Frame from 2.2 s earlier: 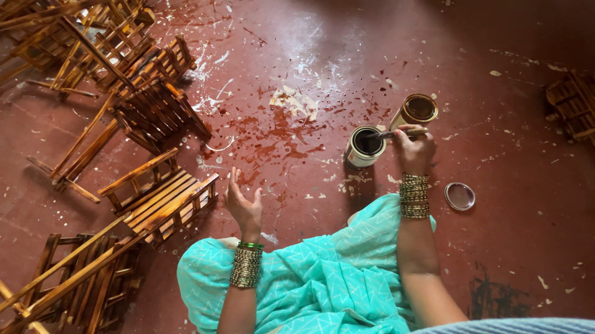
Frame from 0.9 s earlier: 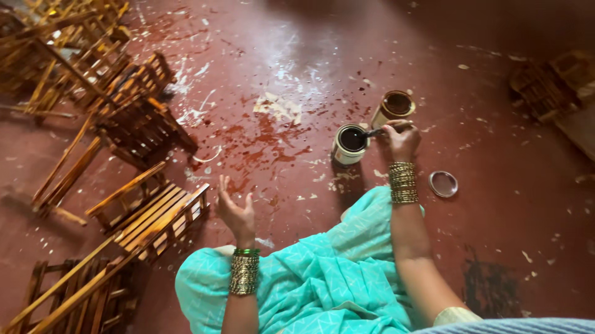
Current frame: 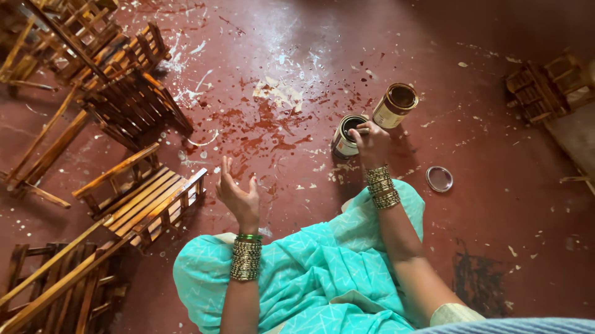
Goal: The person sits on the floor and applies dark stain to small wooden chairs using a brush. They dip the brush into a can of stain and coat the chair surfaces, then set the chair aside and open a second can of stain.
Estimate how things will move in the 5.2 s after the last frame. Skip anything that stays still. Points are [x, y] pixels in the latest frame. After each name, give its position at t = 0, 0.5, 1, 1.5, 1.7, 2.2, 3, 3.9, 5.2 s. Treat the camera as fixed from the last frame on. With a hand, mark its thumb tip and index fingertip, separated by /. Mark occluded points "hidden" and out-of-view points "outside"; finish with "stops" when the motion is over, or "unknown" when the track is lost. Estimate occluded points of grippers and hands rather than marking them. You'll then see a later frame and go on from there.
paintbrush with wooden handle: [361, 131] [377, 130] [379, 113] [380, 105] [381, 110] [386, 133] [377, 118] [372, 120] [405, 112]
right hand: [350, 129]/[358, 128] [378, 124]/[381, 124] [377, 106]/[381, 107] [380, 97]/[386, 97] [384, 103]/[386, 100] [391, 138]/[386, 129] [372, 119]/[377, 116] [372, 117]/[375, 113] [415, 103]/[419, 101]

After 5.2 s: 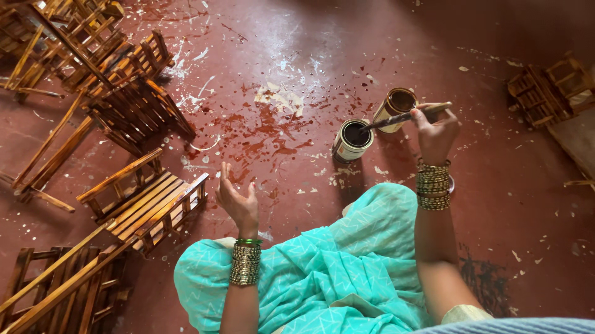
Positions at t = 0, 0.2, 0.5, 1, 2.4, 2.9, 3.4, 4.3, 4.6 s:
paintbrush with wooden handle: [404, 117] [408, 116] [405, 121] [401, 125] [380, 127] [378, 127] [371, 126] [405, 115] [406, 116]
left hand: [254, 184]/[223, 164] [255, 184]/[225, 164] [210, 170]/[189, 157] [178, 183]/[174, 177] [275, 159]/[265, 149] [353, 153]/[350, 110] [354, 155]/[342, 116] stops
right hand: [415, 108]/[418, 106] [418, 108]/[421, 107] [417, 114]/[421, 112] [413, 120]/[417, 120] [376, 124]/[379, 123] [374, 125]/[378, 122] [369, 126]/[371, 123] [415, 113]/[418, 109] [415, 114]/[420, 111]

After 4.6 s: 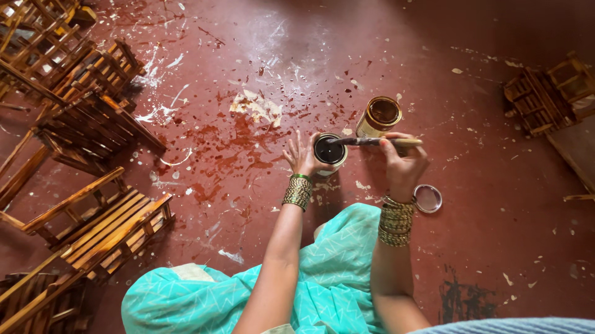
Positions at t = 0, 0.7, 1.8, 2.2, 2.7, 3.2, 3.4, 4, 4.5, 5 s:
paintbrush with wooden handle: [374, 141] [344, 144] [350, 143] [353, 143] [351, 144] [348, 144] [357, 143] [360, 140] [353, 148] [355, 148]
right hand: [384, 139]/[389, 135] [341, 143]/[344, 140] [347, 142]/[350, 138] [351, 142]/[354, 138] [347, 143]/[350, 140] [345, 145]/[348, 142] [355, 142]/[358, 139] [369, 139]/[374, 134] [349, 146]/[353, 142] [353, 144]/[357, 141]

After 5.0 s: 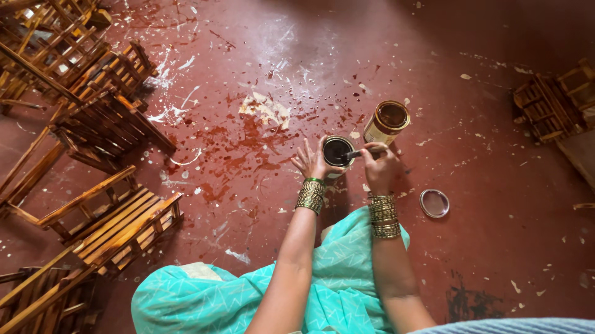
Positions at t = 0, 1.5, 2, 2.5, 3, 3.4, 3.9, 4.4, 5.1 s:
paintbrush with wooden handle: [363, 152] [384, 147] [383, 148] [349, 146] [352, 145] [354, 148] [372, 146] [391, 144] [358, 146]
right hand: [362, 148]/[366, 145] [396, 145]/[399, 142] [395, 145]/[399, 143] [346, 144]/[349, 141] [346, 144]/[351, 141] [351, 146]/[354, 145] [372, 144]/[376, 141] [405, 142]/[409, 137] [355, 146]/[357, 143]

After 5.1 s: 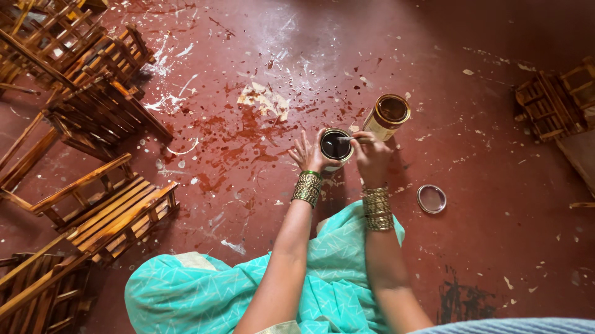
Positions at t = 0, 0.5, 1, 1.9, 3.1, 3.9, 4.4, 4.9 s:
paintbrush with wooden handle: [356, 139] [370, 140] [377, 140] [396, 148] [349, 141] [382, 148] [388, 145] [396, 145]
right hand: [353, 139]/[355, 136] [368, 135]/[370, 133] [384, 135]/[384, 134] [423, 144]/[423, 145] [345, 144]/[347, 138] [397, 146]/[402, 142] [409, 143]/[413, 140] [423, 144]/[429, 141]

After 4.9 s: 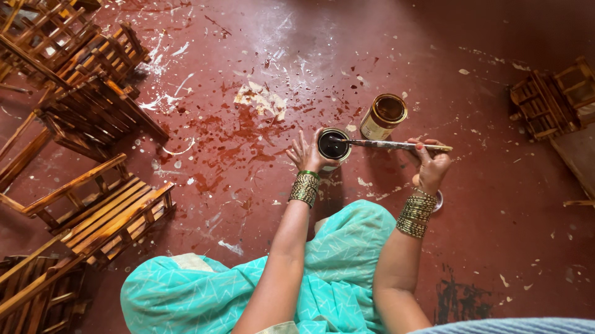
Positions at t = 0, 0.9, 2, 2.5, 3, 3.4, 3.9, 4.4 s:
paintbrush with wooden handle: [393, 145] [397, 147] [377, 144] [388, 140] [398, 142] [383, 142] [389, 141] [361, 140]
right hand: [420, 144]/[426, 141] [419, 144]/[428, 139] [386, 143]/[390, 134] [403, 132]/[412, 137] [412, 131]/[420, 136] [394, 131]/[401, 134] [398, 133]/[405, 136] [360, 137]/[366, 133]

